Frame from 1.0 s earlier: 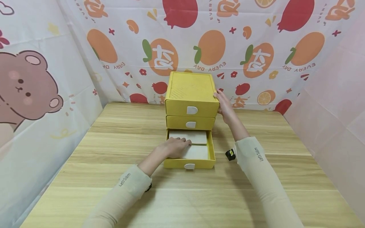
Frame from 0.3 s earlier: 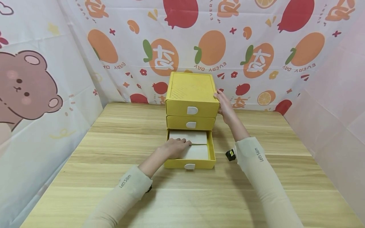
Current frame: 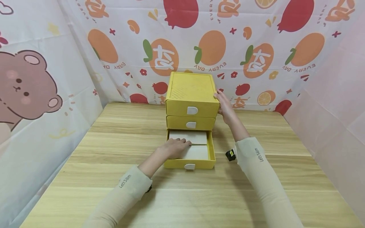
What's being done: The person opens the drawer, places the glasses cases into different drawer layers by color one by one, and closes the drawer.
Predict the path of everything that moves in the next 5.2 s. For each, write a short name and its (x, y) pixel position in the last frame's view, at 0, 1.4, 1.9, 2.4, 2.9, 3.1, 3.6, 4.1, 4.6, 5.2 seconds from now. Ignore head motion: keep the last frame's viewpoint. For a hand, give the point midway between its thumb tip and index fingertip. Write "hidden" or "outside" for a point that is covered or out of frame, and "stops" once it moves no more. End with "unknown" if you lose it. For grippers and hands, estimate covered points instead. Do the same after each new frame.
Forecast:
yellow drawer with white handle: (190, 157) (190, 157) (190, 157) (190, 157) (190, 154) (190, 152) (190, 149) (190, 144) (189, 141) (189, 138)
left hand: (177, 149) (187, 161) (185, 168) (181, 164) (181, 160) (181, 159) (182, 156) (182, 149) (182, 143) (181, 139)

